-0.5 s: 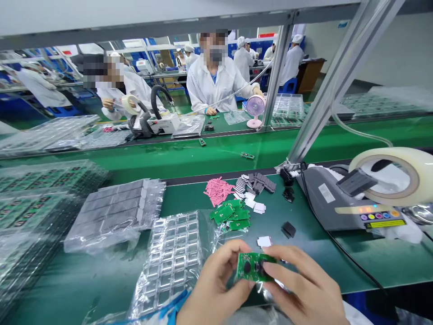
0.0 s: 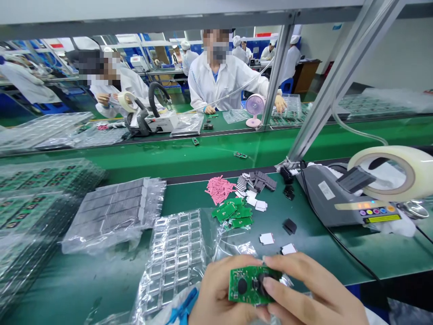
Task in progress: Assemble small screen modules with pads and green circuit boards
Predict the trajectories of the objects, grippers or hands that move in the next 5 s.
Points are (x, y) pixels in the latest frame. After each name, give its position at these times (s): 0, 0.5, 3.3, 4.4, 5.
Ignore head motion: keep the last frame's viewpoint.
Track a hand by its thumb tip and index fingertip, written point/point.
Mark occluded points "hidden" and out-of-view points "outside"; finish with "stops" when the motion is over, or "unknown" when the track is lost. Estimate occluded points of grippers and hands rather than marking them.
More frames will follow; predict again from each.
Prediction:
green circuit board: (254, 284) (240, 296) (156, 159) stops
green circuit board: hidden hidden (248, 212) (281, 241) (304, 236)
left hand: outside/(266, 267) (258, 298)/(255, 265) (251, 229)/(251, 212) (282, 230)/(277, 220) (273, 252)/(268, 228)

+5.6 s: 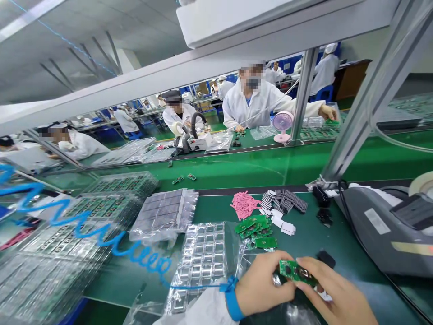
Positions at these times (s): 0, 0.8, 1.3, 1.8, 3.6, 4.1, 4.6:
green circuit board: (298, 273) (283, 284) (270, 286) (267, 290) (235, 169) (232, 171) (227, 174)
green circuit board: hidden hidden hidden hidden hidden (261, 232) (314, 275)
left hand: (293, 286)/(298, 269) (292, 316)/(294, 279) (284, 321)/(287, 275) outside/(288, 280) (237, 164)/(235, 162) (248, 215)/(250, 203) (305, 256)/(301, 281)
right hand: (303, 284)/(298, 267) (299, 307)/(288, 291) (298, 306)/(275, 290) (293, 310)/(276, 293) unknown

